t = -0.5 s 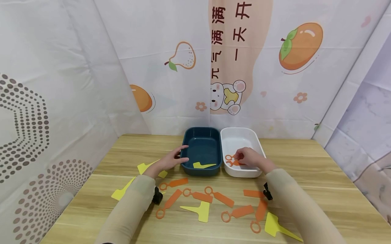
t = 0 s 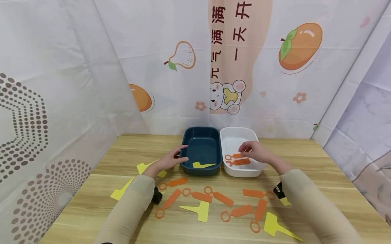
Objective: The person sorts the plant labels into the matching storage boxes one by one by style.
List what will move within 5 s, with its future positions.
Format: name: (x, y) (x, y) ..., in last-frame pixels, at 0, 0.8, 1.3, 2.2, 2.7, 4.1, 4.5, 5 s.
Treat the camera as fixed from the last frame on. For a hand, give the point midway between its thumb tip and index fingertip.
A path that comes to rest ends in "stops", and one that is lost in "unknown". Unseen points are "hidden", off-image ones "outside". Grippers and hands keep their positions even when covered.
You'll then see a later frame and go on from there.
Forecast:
orange ring-top plant label: (256, 194) (256, 194) (256, 194) (254, 196) (253, 195) (249, 180) (246, 166) (240, 150)
right hand: (240, 155) (254, 181) (251, 197) (250, 198) (251, 199) (246, 183) (242, 166) (236, 151)

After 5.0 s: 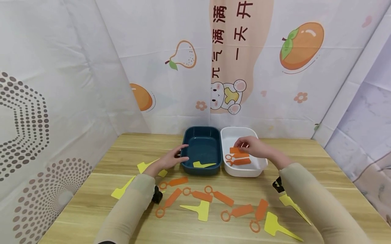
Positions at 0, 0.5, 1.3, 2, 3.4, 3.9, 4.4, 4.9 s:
orange ring-top plant label: (241, 150) (240, 150) (241, 159) (242, 156) stops
yellow T-shaped plant label: (291, 204) (291, 204) (291, 204) (291, 204) (296, 205) (288, 197) stops
right hand: (237, 150) (236, 151) (234, 156) (253, 150) (286, 201) (284, 196) stops

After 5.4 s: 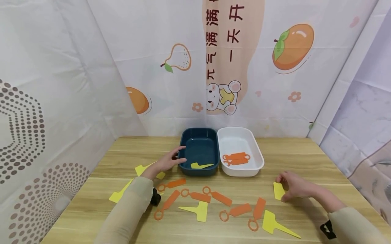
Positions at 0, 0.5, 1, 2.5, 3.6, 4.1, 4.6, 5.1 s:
yellow T-shaped plant label: (282, 192) (281, 190) (278, 182) (208, 145) (198, 161) stops
right hand: (280, 195) (276, 189) (273, 178) (204, 141) (193, 157) (193, 158) (197, 141) (219, 150)

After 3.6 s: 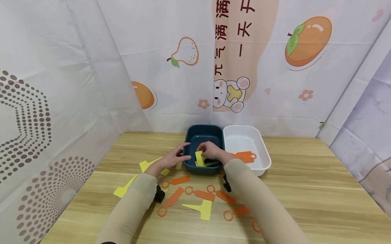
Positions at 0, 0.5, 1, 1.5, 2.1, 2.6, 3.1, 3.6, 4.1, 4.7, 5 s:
orange ring-top plant label: (239, 212) (239, 212) (239, 212) (239, 212) (239, 212) (239, 212) (241, 212) (241, 213) (240, 211) (244, 191) (246, 177)
right hand: (198, 155) (197, 156) (202, 139) (225, 149) (246, 188) (243, 208) (246, 213) (246, 214) (244, 211) (246, 189) (250, 176)

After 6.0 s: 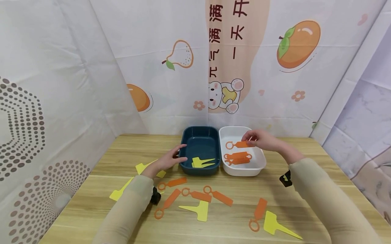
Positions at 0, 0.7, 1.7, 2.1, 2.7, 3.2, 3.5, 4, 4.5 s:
orange ring-top plant label: (241, 144) (240, 148) (236, 156) stops
right hand: (245, 144) (243, 148) (236, 154) (237, 148) (247, 160) (256, 186) (257, 203) (259, 211) (260, 211)

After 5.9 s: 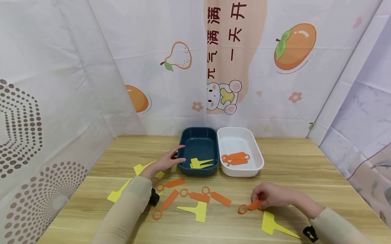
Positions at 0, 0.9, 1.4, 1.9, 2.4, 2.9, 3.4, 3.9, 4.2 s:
orange ring-top plant label: (252, 206) (247, 175) (242, 154) (237, 145) (233, 152) (234, 156) stops
right hand: (257, 210) (252, 175) (247, 155) (240, 147) (237, 153) (235, 155) (233, 149) (240, 158) (251, 175)

